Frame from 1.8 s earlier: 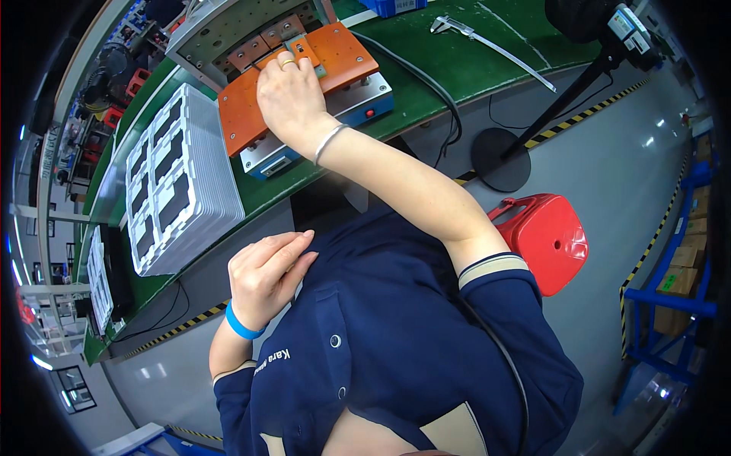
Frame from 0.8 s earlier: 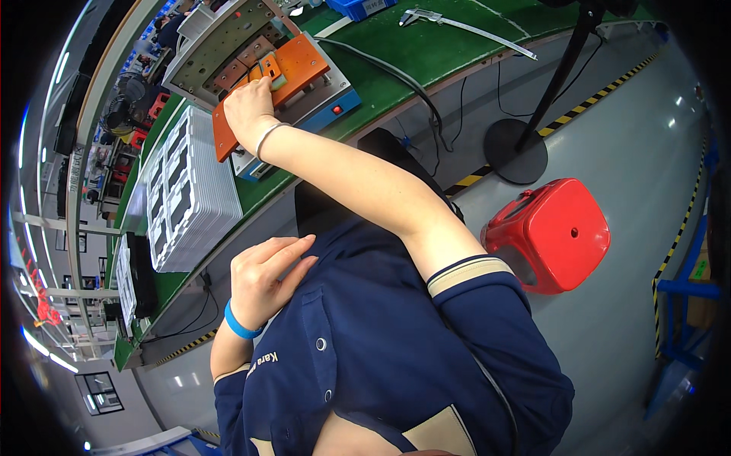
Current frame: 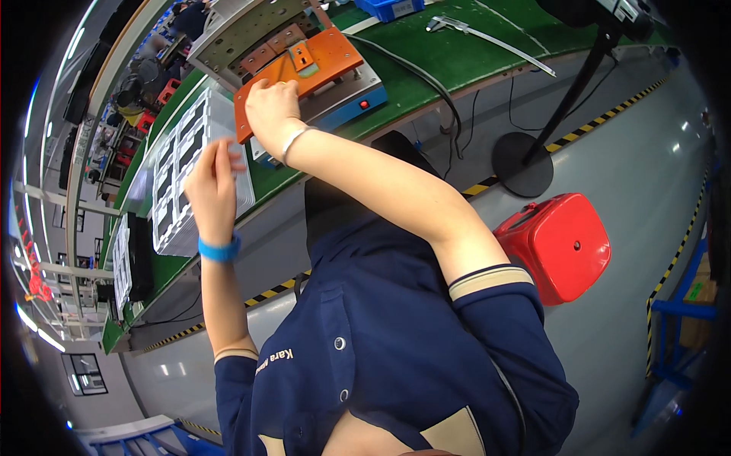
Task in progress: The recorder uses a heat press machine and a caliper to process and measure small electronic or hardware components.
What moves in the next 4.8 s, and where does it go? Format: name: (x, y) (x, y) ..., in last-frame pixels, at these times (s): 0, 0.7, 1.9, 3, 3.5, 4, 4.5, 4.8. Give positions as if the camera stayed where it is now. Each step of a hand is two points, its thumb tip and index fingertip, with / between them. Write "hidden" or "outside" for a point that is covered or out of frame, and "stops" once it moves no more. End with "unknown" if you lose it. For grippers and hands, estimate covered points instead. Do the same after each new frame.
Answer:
thin dark metal rod: hidden (260, 79) (272, 65) hidden hidden hidden hidden hidden
left hand: (223, 146)/(232, 139) (257, 88)/(259, 94) (271, 77)/(255, 86) (258, 77)/(243, 83) (256, 73)/(240, 78) (263, 72)/(248, 79) (265, 68)/(258, 85) (260, 70)/(251, 82)
right hand: (259, 105)/(265, 86) (254, 136)/(252, 109) (441, 58)/(449, 50) (431, 55)/(440, 50) stops

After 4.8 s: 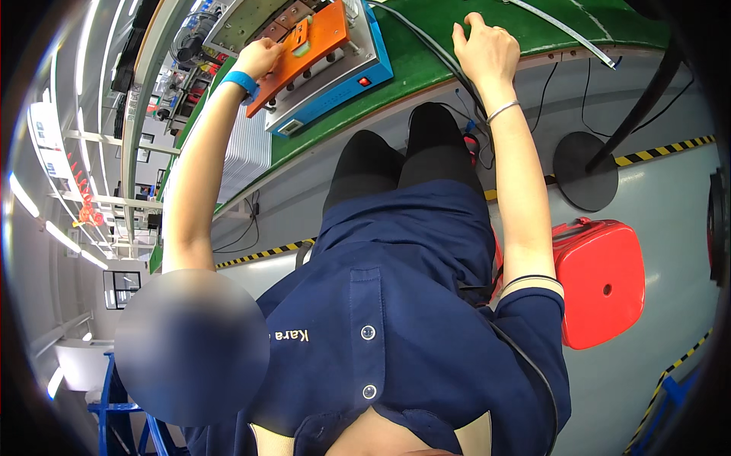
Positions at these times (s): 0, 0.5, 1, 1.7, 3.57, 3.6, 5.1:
left hand: (283, 43)/(277, 53) (287, 42)/(283, 57) (286, 39)/(279, 51) (278, 40)/(273, 50) (273, 49)/(265, 49) (274, 47)/(265, 47) (265, 54)/(257, 55)

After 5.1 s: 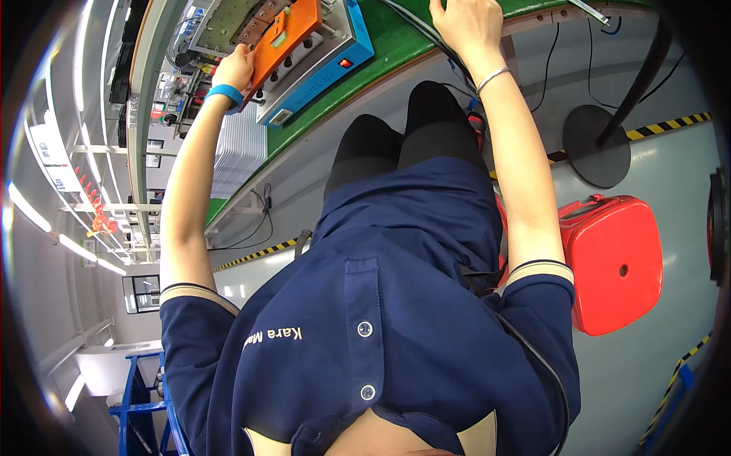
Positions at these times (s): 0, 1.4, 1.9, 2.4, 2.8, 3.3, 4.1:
left hand: (253, 50)/(246, 52) (267, 27)/(261, 29) (269, 36)/(265, 39) (289, 38)/(279, 38) (267, 37)/(264, 41) (253, 51)/(254, 54) (267, 52)/(265, 58)
right hand: outside outside/(451, 2) outside/(451, 1) outside/(452, 3) outside/(453, 4) (448, 1)/(462, 4) (463, 7)/(475, 10)

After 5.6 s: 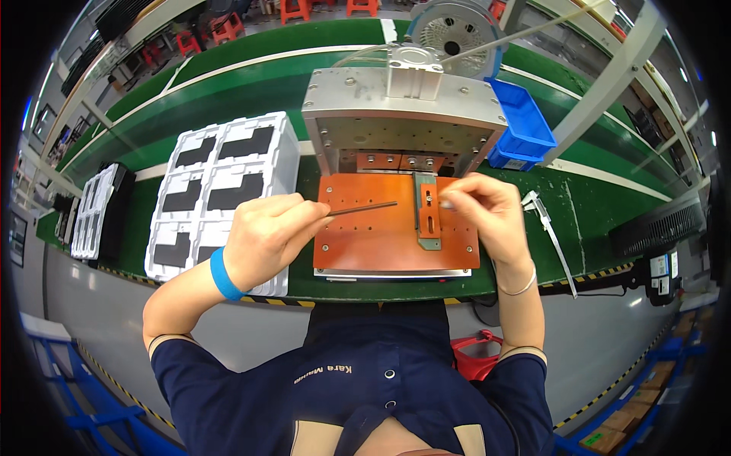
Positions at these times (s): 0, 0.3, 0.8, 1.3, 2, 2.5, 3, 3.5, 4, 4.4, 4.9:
thin dark metal rod: (360, 209) (373, 216) (349, 204) (336, 186) (436, 31) (537, 37) (510, 72) outside (260, 41) (301, 73) (449, 199)
white tape roll: hidden hidden hidden (592, 6) (628, 76) (579, 117) (547, 137) (614, 94) (598, 3) (607, 3) hidden
small piece of white tape: hidden hidden hidden hidden hidden hidden hidden outside (365, 73) (399, 130) (483, 204)
left hand: (322, 219)/(319, 215) (323, 220)/(341, 208) (327, 214)/(326, 211) (318, 197)/(318, 195) (506, 76)/(479, 73) (563, 111)/(551, 97) (530, 113)/(519, 96) outside (341, 72)/(344, 67) (379, 127)/(377, 80) (424, 205)/(433, 206)
right hand: (443, 194)/(436, 184) (381, 238)/(377, 205) (532, 163)/(498, 150) (609, 16)/(613, 9) (637, 86)/(635, 89) (561, 140)/(576, 128) (549, 119)/(545, 103) (652, 87)/(644, 71) (603, 4)/outside (612, 35)/(629, 28) (487, 202)/(487, 189)

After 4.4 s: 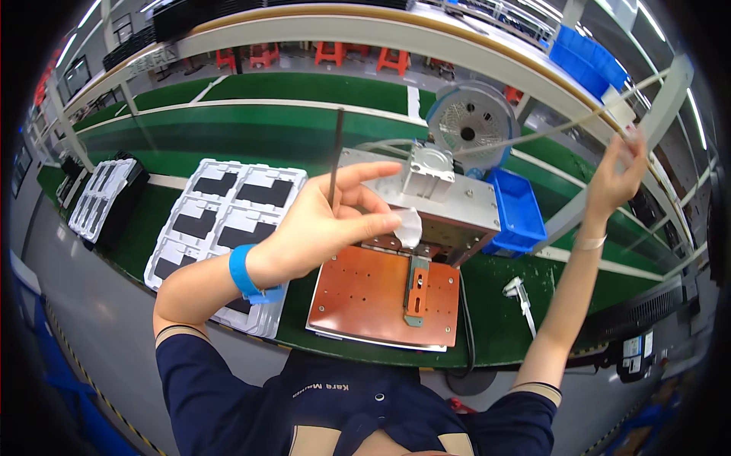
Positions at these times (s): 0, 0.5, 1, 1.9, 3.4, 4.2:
thin dark metal rod: (336, 157) (427, 282) (416, 296) (422, 290) (402, 277) (399, 292)
small piece of white tape: (408, 227) (466, 295) (440, 293) (472, 274) (442, 277) (447, 284)
left hand: (393, 223)/(398, 176) (416, 288)/(423, 288) (411, 300)/(412, 304) (378, 291)/(409, 278) (410, 279)/(417, 298) (410, 290)/(412, 309)
right hand: (615, 138)/(633, 130) (470, 293)/(472, 283) (439, 291)/(445, 284) (482, 278)/(484, 274) (436, 289)/(445, 272) (444, 297)/(444, 288)

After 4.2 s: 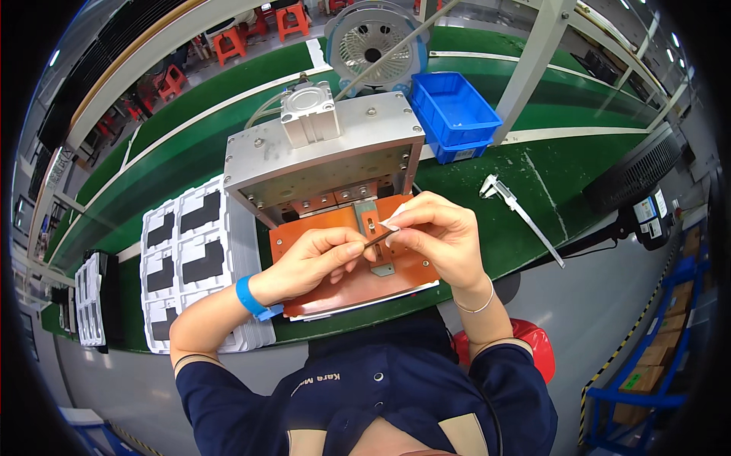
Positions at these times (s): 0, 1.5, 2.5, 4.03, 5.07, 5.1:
thin dark metal rod: (379, 238) (294, 282) (453, 207) stops
small piece of white tape: (394, 220) hidden hidden (358, 224) (392, 230) (391, 232)
black L-shaped battery cell: (161, 276) (161, 276) (161, 276) (360, 268) (366, 271) (366, 268)
left hand: (359, 243)/(373, 260) (259, 304)/(269, 302) (129, 262)/(128, 256) (318, 299)/(333, 274) (313, 295)/(332, 270) (313, 292)/(332, 268)
right hand: (398, 235)/(392, 226) (474, 78)/(475, 80) (492, 213)/(496, 209) (363, 245)/(350, 237) (388, 271)/(384, 243) (386, 280)/(383, 246)

